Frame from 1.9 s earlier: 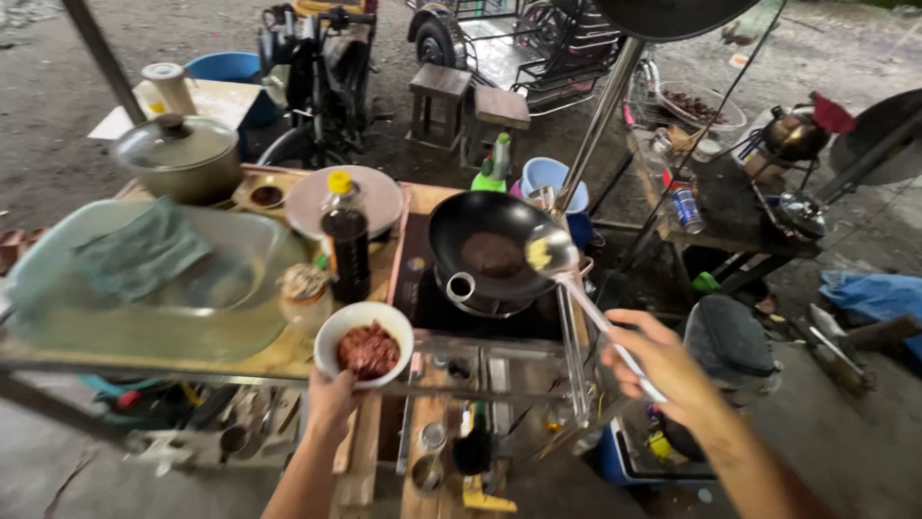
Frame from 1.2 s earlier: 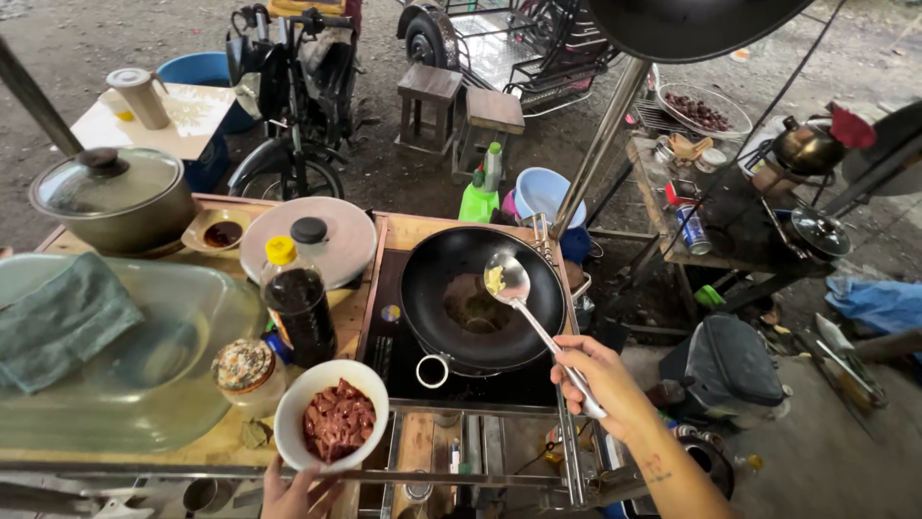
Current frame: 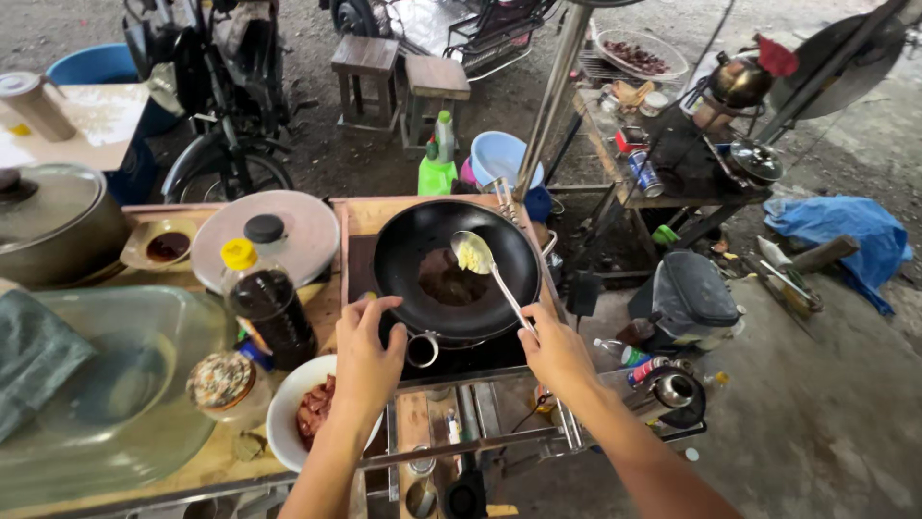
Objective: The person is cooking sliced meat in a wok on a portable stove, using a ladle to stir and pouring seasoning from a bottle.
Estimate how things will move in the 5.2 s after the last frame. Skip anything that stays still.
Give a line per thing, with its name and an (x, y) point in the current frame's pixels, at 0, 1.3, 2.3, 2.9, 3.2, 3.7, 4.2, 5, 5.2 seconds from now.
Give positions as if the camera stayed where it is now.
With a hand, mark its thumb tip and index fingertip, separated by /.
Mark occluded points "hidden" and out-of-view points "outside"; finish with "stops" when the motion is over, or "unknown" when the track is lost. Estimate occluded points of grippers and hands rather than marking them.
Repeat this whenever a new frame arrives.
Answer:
long metal ladle: (503, 287) (499, 290) (520, 283) (499, 275) (474, 280) (473, 296) (488, 261) (519, 281) (497, 286)
green cloth: (35, 358) (35, 366) (434, 361) stops
chopped garlic: (470, 257) (425, 277) stops
left hand: (399, 324)/(395, 297) (86, 358)/(86, 360) (436, 371)/(404, 347) (441, 368)/(408, 350) (437, 374)/(405, 337) (436, 376)/(406, 336) (438, 382)/(407, 340) (430, 385)/(404, 338) (429, 383)/(403, 339)
right hand: (523, 330)/(526, 312) (527, 338)/(545, 309) (535, 306)/(536, 303) (524, 306)/(527, 299) (505, 308)/(502, 303) (511, 329)/(504, 319) (515, 290)/(510, 270) (540, 302)/(538, 297) (526, 314)/(527, 310)

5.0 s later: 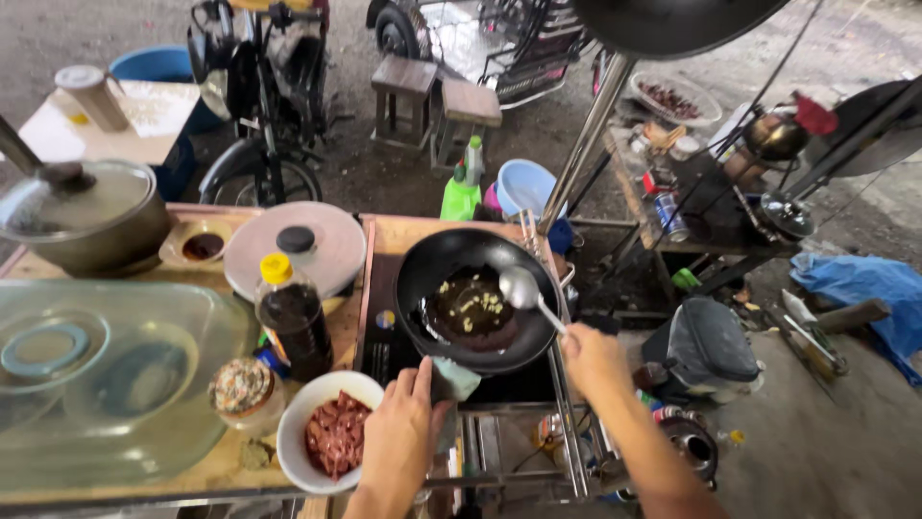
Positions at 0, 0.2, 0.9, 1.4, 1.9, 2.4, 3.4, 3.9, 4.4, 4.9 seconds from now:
long metal ladle: (546, 310) (522, 312) (511, 336) (497, 305) (543, 307) (519, 295) (501, 323) (509, 337) stops
left hand: (448, 406)/(427, 356) (447, 404)/(425, 356) (452, 404)/(428, 364) (453, 402)/(431, 358) (452, 404)/(432, 361) (454, 400)/(435, 360) (454, 403)/(437, 352) (454, 403)/(436, 353) (449, 404)/(432, 371) (460, 392)/(434, 362)
right hand: (566, 333)/(563, 328) (550, 344)/(551, 339) (549, 362)/(548, 350) (530, 335)/(528, 320) (571, 339)/(569, 326) (544, 326)/(546, 315) (534, 367)/(544, 327) (543, 383)/(549, 346) (546, 388)/(552, 358) (544, 385)/(543, 362)

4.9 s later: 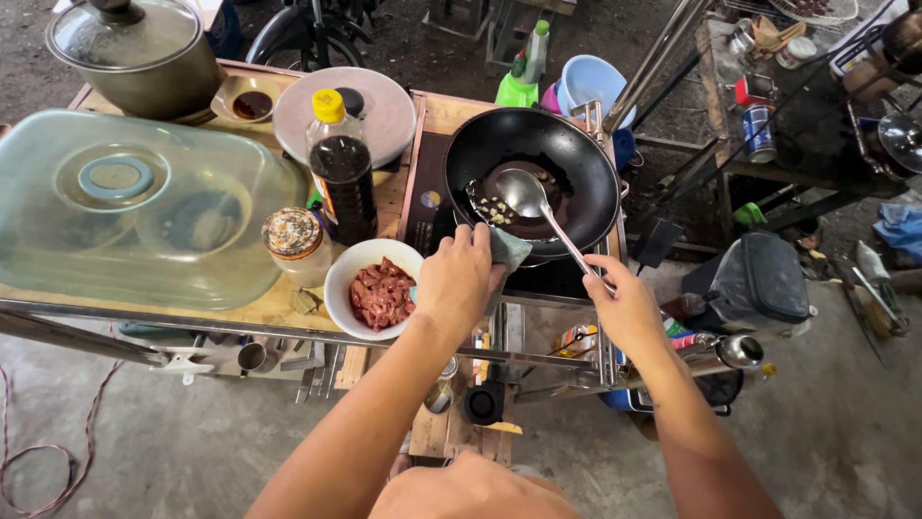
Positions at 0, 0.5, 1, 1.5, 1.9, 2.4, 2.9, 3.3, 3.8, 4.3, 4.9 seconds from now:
long metal ladle: (558, 229) (550, 232) (549, 228) (564, 216) (563, 200) (559, 217) (572, 202) (590, 197) (594, 186) (551, 220) (574, 216)
left hand: (503, 270)/(481, 237) (502, 277)/(482, 247) (497, 266)/(482, 244) (484, 265)/(481, 241) (501, 274)/(483, 228) (503, 276)/(483, 248) (501, 278)/(484, 252) (497, 275)/(483, 249) (484, 269)/(483, 254) (501, 281)/(482, 254) (495, 274)/(484, 254)
right hand: (585, 279)/(588, 259) (589, 269)/(587, 252) (590, 264)/(590, 247) (597, 250)/(599, 234) (591, 230)/(594, 216) (582, 249)/(584, 232) (595, 238)/(605, 210) (627, 235)/(632, 223) (628, 220)/(633, 209) (592, 257)/(593, 238) (594, 264)/(610, 222)

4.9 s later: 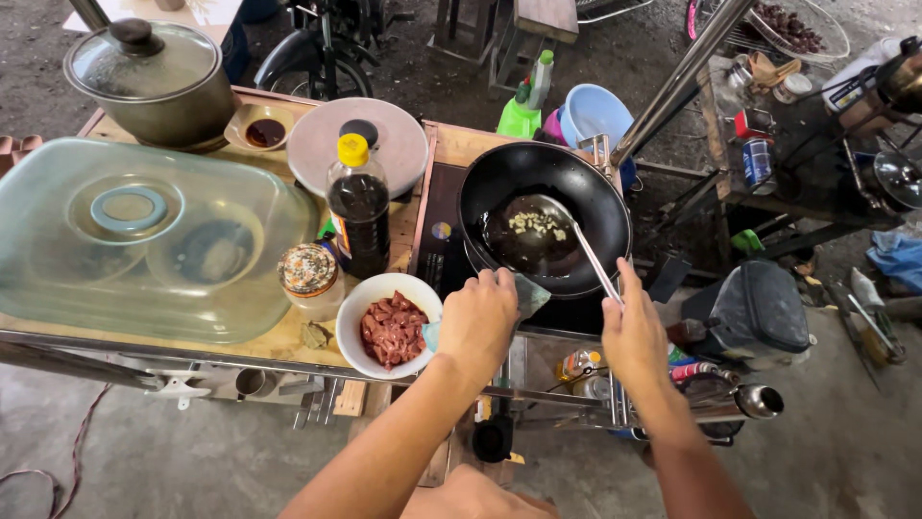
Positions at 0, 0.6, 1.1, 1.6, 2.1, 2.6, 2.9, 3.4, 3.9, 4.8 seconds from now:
long metal ladle: (588, 252) (592, 244) (610, 251) (608, 258) (613, 256) (615, 251) (610, 252) (609, 243) (603, 254) (607, 264)
green cloth: (527, 297) (522, 290) (493, 285) (485, 278) (453, 253) (452, 239) (447, 239) (443, 234) (438, 230) (383, 331)
left hand: (508, 310)/(498, 290) (535, 310)/(495, 272) (512, 275)/(462, 256) (497, 268)/(462, 260) (462, 234)/(435, 223) (462, 218)/(437, 206) (457, 217)/(432, 205) (448, 217)/(422, 200) (438, 203)/(415, 176) (355, 262)/(324, 223)
right hand: (608, 301)/(624, 259) (612, 300)/(630, 274) (623, 316)/(658, 279) (622, 317)/(656, 283) (627, 318)/(667, 281) (628, 315)/(674, 278) (623, 310)/(660, 278) (628, 295)/(642, 273) (640, 301)/(645, 285) (627, 311)/(644, 290)

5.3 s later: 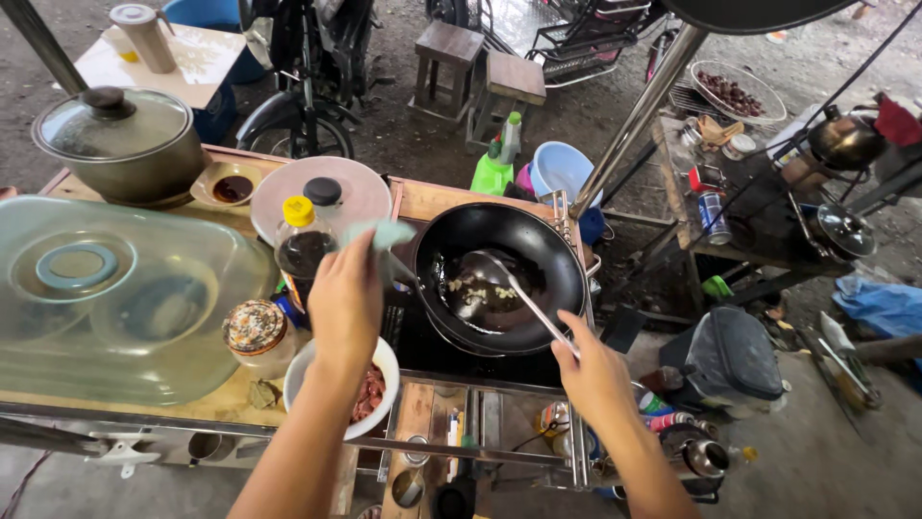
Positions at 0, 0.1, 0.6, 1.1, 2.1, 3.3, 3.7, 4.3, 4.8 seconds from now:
long metal ladle: (527, 301) (538, 311) (565, 331) (560, 322) (555, 321) (526, 296) (533, 291) (498, 325) (538, 324)
green cloth: (380, 245) (400, 234) (408, 265) (394, 260) stops
left hand: (373, 260)/(370, 231) (382, 246)/(384, 214) (388, 269)/(401, 240) (395, 271)/(379, 245) (401, 285)/(394, 255) stops
right hand: (559, 347)/(564, 316) (566, 364)/(574, 331) (594, 402)/(606, 368) (576, 370)/(586, 357) (553, 367)/(572, 338) (540, 332)/(548, 321) (549, 326)/(559, 317) (531, 364)/(535, 355) (566, 367)/(572, 357)

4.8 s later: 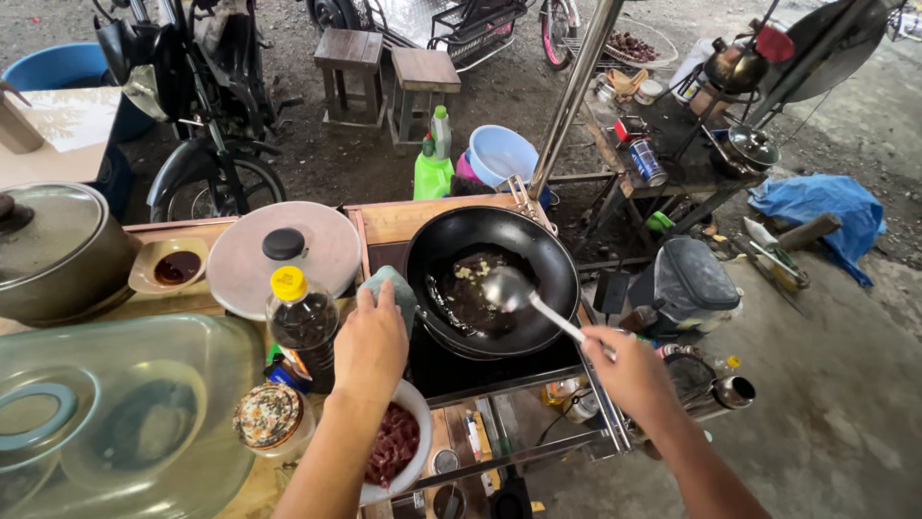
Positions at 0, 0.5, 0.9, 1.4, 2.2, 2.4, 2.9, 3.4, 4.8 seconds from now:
long metal ladle: (546, 310) (544, 274) (564, 296) (530, 301) (550, 303) (543, 312) (556, 301) (563, 326) (526, 302)
right hand: (586, 343)/(586, 331) (566, 299)/(568, 290) (617, 330)/(608, 311) (565, 352)/(561, 329) (573, 368)/(581, 324) (568, 378)/(556, 350) (563, 352)/(568, 371) (608, 368)/(610, 348) (554, 335)/(566, 329)

